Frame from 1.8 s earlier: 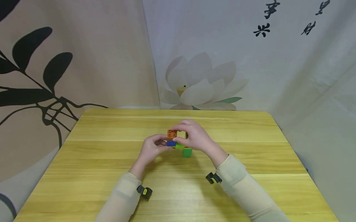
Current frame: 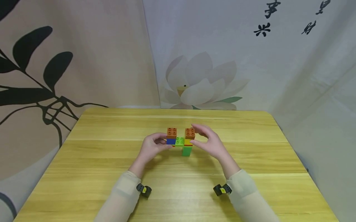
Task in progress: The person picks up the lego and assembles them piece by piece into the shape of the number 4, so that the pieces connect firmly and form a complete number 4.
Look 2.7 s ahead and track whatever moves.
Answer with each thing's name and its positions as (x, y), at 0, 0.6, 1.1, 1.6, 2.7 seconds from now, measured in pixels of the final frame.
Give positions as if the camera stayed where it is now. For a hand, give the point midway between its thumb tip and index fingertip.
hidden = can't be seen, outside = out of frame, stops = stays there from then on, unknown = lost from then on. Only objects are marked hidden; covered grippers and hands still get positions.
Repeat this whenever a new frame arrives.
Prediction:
multicolored lego number 4 assembly: (181, 142) (181, 142) (184, 143) (186, 146) (185, 147)
right hand: (188, 133) (190, 138) (191, 137) (193, 138) (191, 142)

